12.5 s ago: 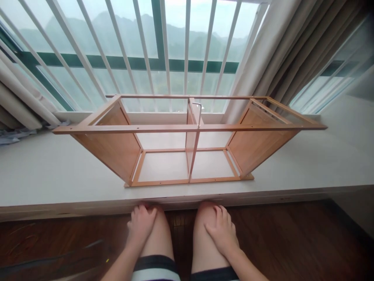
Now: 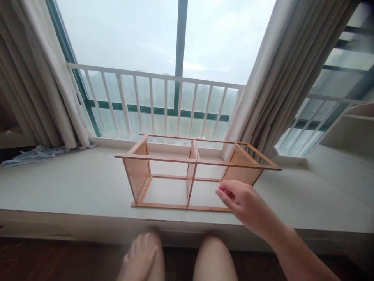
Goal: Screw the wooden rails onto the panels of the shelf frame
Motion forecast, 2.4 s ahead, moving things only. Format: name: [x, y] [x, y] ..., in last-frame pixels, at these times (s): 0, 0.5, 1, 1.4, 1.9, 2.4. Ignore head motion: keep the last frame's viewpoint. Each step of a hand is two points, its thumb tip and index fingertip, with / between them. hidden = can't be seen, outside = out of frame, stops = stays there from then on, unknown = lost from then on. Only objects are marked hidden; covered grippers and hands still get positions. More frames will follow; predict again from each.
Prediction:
left hand: [150, 248]/[148, 235] [151, 239]/[146, 231] [156, 238]/[151, 230] [160, 238]/[155, 231] stops
right hand: [218, 192]/[222, 199] [194, 149]/[204, 156] [199, 145]/[204, 153] [200, 149]/[198, 155] [202, 153]/[199, 158] [201, 153]/[200, 158]

